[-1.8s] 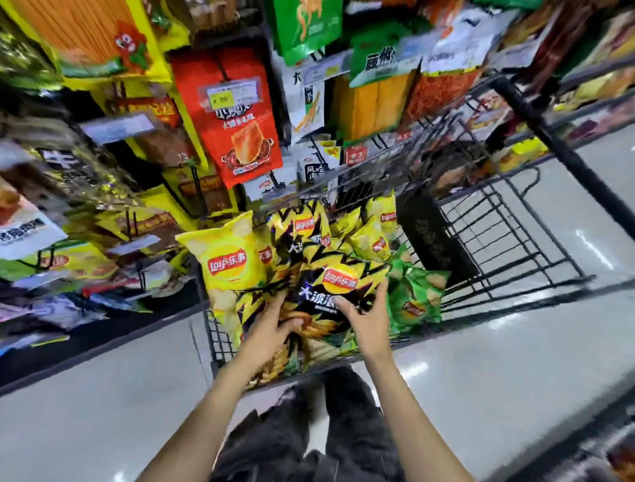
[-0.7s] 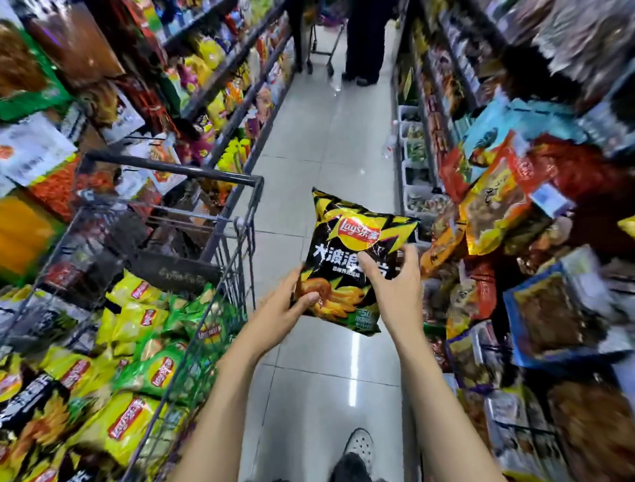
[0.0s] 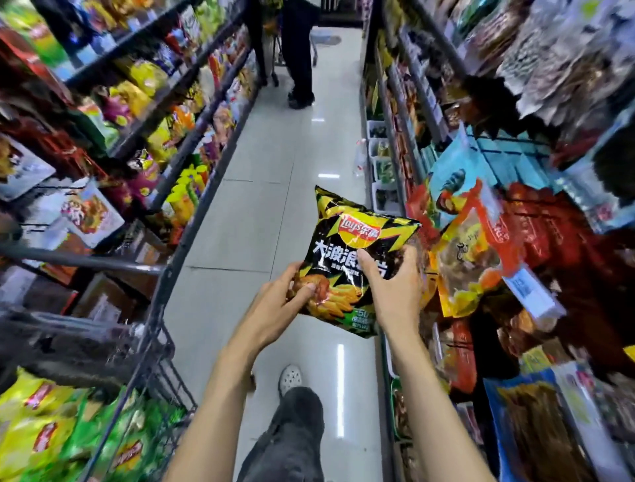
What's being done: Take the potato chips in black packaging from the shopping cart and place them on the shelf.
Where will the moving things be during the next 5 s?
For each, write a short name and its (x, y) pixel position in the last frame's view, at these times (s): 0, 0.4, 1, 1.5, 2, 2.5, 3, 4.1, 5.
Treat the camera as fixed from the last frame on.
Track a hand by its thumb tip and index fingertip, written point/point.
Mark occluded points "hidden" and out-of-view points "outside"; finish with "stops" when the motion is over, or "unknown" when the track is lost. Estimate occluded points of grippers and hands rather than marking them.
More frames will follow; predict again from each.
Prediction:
black Lay's wavy chips bag: (354, 261) (311, 137) (262, 65) (209, 21) outside outside (68, 5) (40, 20) (59, 6)
left hand: (314, 283)/(314, 264) (284, 157)/(282, 149) (247, 85)/(241, 81) (199, 39)/(186, 40) (139, 12)/(124, 22) (94, 17)/(83, 21) (77, 31)/(62, 37) (59, 46)/(44, 51) (125, 46)/(110, 41)
right hand: (363, 249)/(399, 238) (319, 128)/(345, 132) (273, 65)/(281, 57) (219, 18)/(218, 13) (161, 2)/outside (120, 15)/(117, 12) (102, 28)/(89, 21) (68, 43)/(52, 36) (132, 40)/(120, 38)

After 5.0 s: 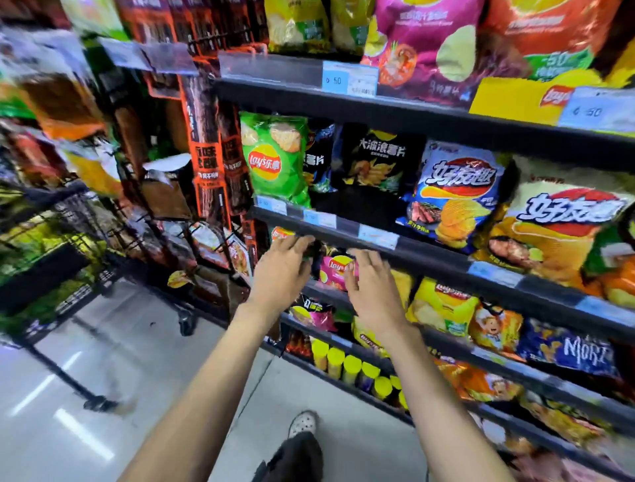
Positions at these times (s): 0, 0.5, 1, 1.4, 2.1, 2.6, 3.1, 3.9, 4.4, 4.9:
left hand: (308, 261)/(311, 239) (151, 396)/(146, 371) outside outside outside outside outside outside outside outside
right hand: (348, 270)/(351, 250) (203, 378)/(200, 352) outside outside outside outside outside outside outside outside

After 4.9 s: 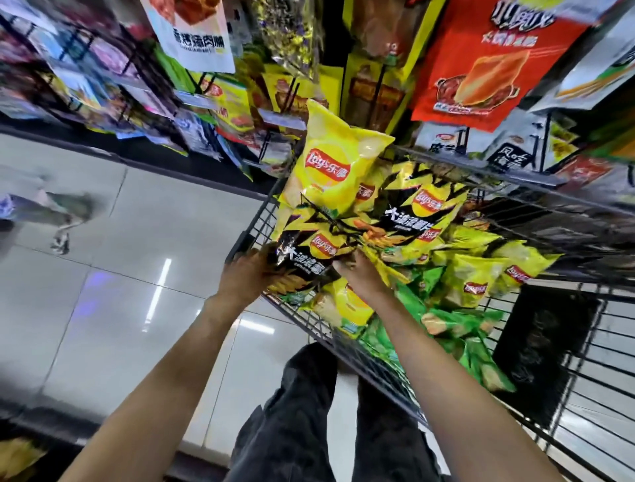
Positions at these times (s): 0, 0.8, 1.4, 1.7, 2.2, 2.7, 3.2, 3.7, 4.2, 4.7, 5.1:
black Lay's wavy chips bag: (307, 256) (406, 271) outside outside hidden hidden outside outside hidden hidden hidden
left hand: (287, 274)/(273, 244) (376, 302)/(365, 237) outside outside outside outside outside outside outside unknown
right hand: (333, 260)/(349, 252) (443, 284)/(469, 265) outside outside unknown

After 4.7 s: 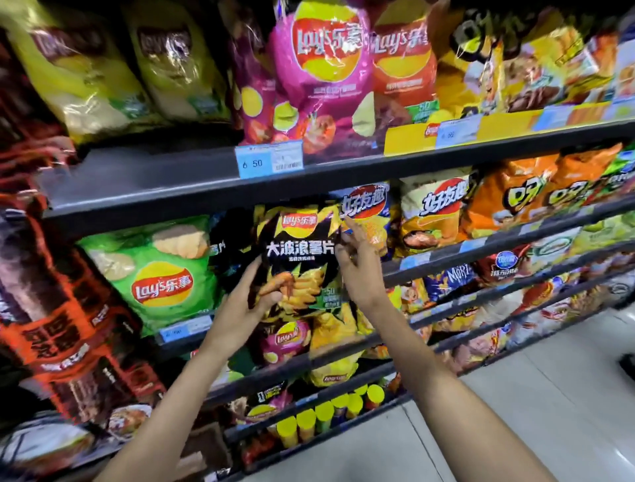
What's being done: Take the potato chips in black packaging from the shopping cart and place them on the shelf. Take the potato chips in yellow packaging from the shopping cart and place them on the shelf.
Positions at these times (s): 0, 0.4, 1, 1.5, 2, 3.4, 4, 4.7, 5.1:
black Lay's wavy chips bag: (299, 258) (318, 230) (318, 227) (300, 221) (297, 223) (355, 261) hidden hidden hidden
left hand: (281, 291)/(260, 251) (280, 263)/(254, 237) (275, 260)/(254, 232) (268, 244)/(245, 232) (266, 243)/(241, 225) outside unknown
right hand: (338, 247)/(345, 219) (336, 255)/(333, 249) (319, 265)/(306, 252) (305, 259)/(291, 227) (301, 254)/(290, 214) outside unknown

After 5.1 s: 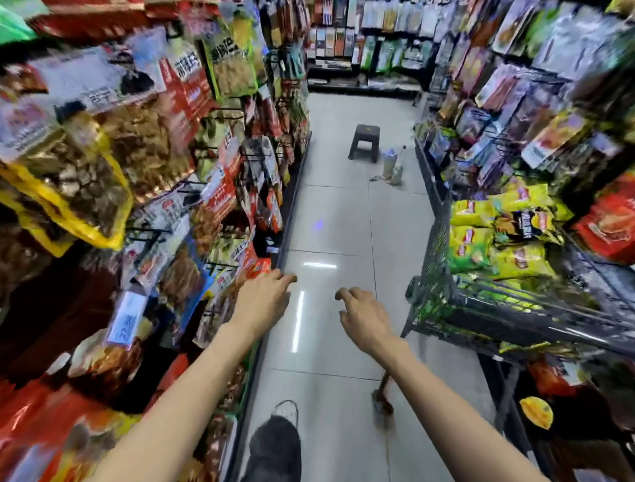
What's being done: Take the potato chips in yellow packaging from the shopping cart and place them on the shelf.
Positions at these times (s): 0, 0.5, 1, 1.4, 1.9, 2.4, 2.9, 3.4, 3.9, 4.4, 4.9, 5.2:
black Lay's wavy chips bag: (526, 225) (526, 225) (526, 225) (526, 225) (526, 225) (526, 225) (527, 229) (518, 219) (499, 205) (434, 211) (343, 238) (334, 290)
left hand: (283, 300)/(290, 283) (325, 186)/(332, 179) (385, 147)/(392, 144) (431, 148)/(440, 148) (482, 166)/(492, 169) (491, 200)/(507, 202) (501, 218)/(517, 217) (499, 211)/(511, 216) (490, 205)/(511, 213) (439, 216)/(452, 227) (365, 236)/(368, 258) (363, 279)/(366, 308)
right hand: (346, 308)/(339, 294) (364, 216)/(363, 208) (415, 171)/(416, 164) (457, 173)/(461, 167) (495, 196)/(505, 191) (507, 229)/(525, 235) (530, 232)/(540, 251) (525, 218)/(532, 237) (497, 202)/(486, 195) (428, 201)/(412, 201) (327, 234)/(309, 228) (317, 283)/(303, 299)

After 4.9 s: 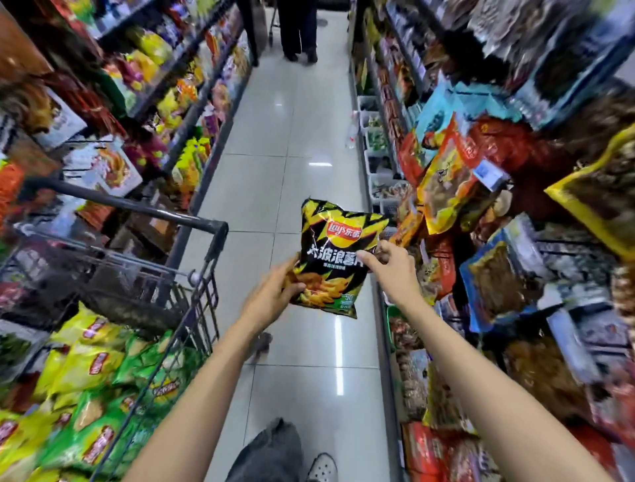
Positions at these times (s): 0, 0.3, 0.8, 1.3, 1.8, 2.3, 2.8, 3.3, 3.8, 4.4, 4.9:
black Lay's wavy chips bag: (335, 258) (341, 197) (320, 102) (285, 39) (234, 7) outside outside outside outside stops
left hand: (304, 284)/(302, 254) (312, 218)/(311, 198) (298, 123)/(296, 106) (272, 60)/(262, 47) (227, 31)/(211, 18) outside outside outside (93, 13)/(74, 12) (113, 13)/(92, 2) (175, 25)/(162, 21)
right hand: (357, 250)/(381, 265) (358, 189)/(366, 201) (335, 94)/(341, 104) (294, 36)/(293, 31) (241, 2)/(239, 1) outside outside outside (112, 2)/outside (130, 1)/outside (168, 17)/(164, 18)

